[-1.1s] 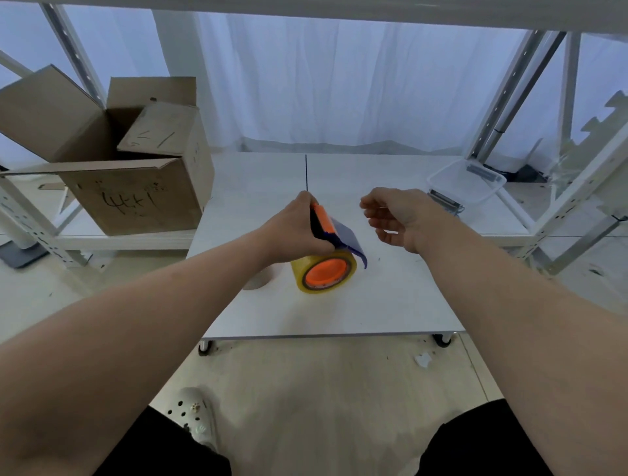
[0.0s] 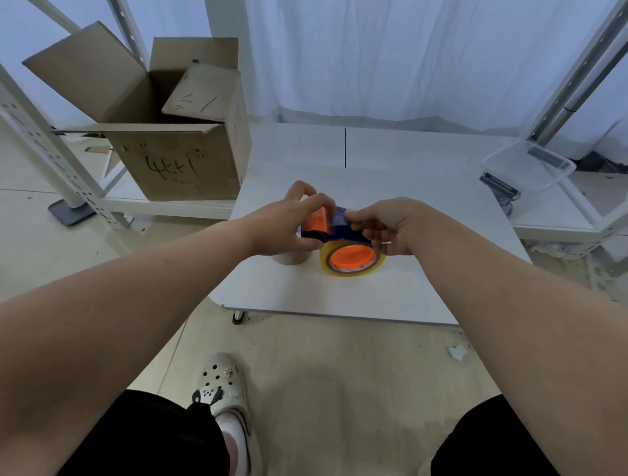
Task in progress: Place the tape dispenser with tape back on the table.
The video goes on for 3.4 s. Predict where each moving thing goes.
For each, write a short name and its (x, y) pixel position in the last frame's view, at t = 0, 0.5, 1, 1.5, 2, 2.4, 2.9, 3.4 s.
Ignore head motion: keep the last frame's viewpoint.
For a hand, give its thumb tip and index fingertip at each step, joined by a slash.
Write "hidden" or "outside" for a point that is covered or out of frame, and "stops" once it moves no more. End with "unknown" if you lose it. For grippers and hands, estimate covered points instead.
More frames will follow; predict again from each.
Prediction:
blue and orange tape dispenser with yellowish tape roll: (346, 244) (348, 243) (337, 244) (348, 230) (397, 213) stops
left hand: (322, 243)/(334, 210) (323, 242)/(336, 215) (316, 238)/(333, 213) (330, 204)/(338, 187) (367, 184)/(353, 171) (374, 193)/(362, 184) (385, 210)/(372, 205) (381, 204)/(367, 202)
right hand: (345, 221)/(352, 225) (353, 226)/(358, 226) (351, 243)/(336, 213) (360, 220)/(351, 197) (408, 205)/(413, 193) (405, 208)/(412, 197) (404, 207)/(417, 199) (410, 206)/(429, 196)

